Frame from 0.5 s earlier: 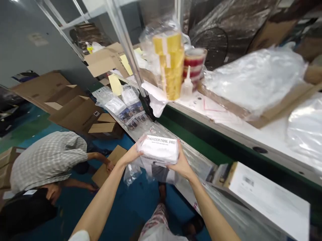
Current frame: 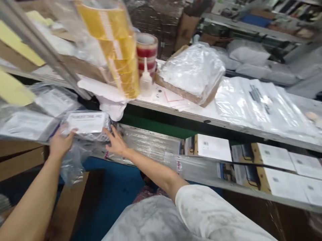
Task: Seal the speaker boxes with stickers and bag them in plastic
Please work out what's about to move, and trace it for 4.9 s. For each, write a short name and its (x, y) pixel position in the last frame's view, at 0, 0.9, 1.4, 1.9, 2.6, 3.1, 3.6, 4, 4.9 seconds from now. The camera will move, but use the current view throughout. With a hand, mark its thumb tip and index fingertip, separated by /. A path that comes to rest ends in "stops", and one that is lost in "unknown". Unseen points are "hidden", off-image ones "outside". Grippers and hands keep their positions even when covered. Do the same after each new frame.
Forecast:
white speaker box: (88, 125) (96, 125) stops
clear plastic bag: (83, 135) (99, 126) stops
clear plastic bag: hidden (236, 189) (248, 186) (282, 212) (318, 229) (261, 213) (240, 194) (228, 190) (213, 159)
left hand: (74, 129)/(61, 124) (225, 161)/(214, 157) (225, 156)/(210, 155) (260, 175)/(243, 154) (264, 196)/(250, 184) (227, 176)/(216, 183) (213, 170)/(203, 170) (200, 164)/(190, 167) (194, 135)/(191, 137)
right hand: (109, 146)/(106, 127) (238, 164)/(231, 166) (258, 160)/(251, 160) (269, 165)/(255, 168) (313, 204)/(297, 200) (246, 187)/(241, 188) (248, 163)/(241, 165) (255, 167)/(250, 171) (225, 136)/(218, 142)

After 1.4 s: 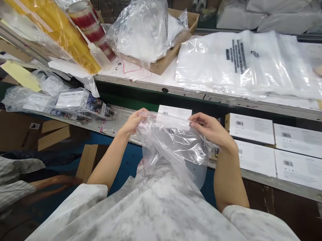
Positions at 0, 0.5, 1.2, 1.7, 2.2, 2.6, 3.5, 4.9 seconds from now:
clear plastic bag: (174, 144) (182, 160) (212, 177) (185, 169) (178, 155) (170, 153) (174, 132) hidden
left hand: (151, 116)/(147, 118) (169, 128)/(173, 115) (179, 151)/(177, 143) (156, 135)/(151, 142) (156, 135)/(152, 136) (150, 130)/(145, 134) (160, 109)/(158, 111) unknown
right hand: (188, 121)/(188, 123) (180, 120)/(179, 127) (213, 155)/(210, 155) (185, 150)/(183, 152) (192, 128)/(189, 132) (199, 133)/(200, 138) (189, 108)/(187, 115) unknown

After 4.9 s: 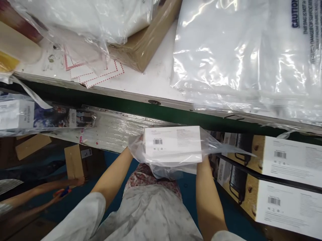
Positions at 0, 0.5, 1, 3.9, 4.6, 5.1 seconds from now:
white speaker box: hidden hidden (95, 161) (33, 131) stops
clear plastic bag: hidden hidden (114, 156) (35, 135) stops
clear plastic bag: hidden hidden hidden (55, 180) outside hidden

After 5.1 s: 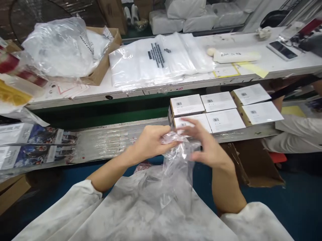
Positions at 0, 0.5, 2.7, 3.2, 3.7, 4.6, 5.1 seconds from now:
white speaker box: (194, 125) (194, 125) hidden hidden (141, 149) (50, 138) (50, 138)
clear plastic bag: (174, 171) (203, 176) hidden hidden (143, 157) (54, 138) (54, 138)
left hand: (179, 140)/(158, 140) (187, 129)/(176, 133) unknown

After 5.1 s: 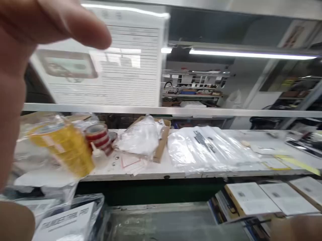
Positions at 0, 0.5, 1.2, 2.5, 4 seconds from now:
clear plastic bag: hidden (236, 142) (210, 139) outside outside

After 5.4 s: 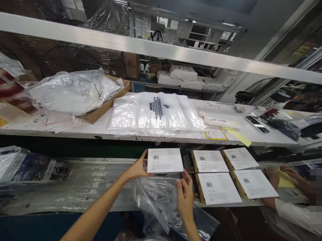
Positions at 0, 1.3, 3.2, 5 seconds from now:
white speaker box: (165, 161) (142, 177) hidden outside
clear plastic bag: (166, 204) (133, 216) hidden outside
left hand: (154, 175)/(147, 149) (115, 191)/(107, 196) unknown
right hand: (179, 179)/(175, 184) (163, 173)/(166, 178) unknown

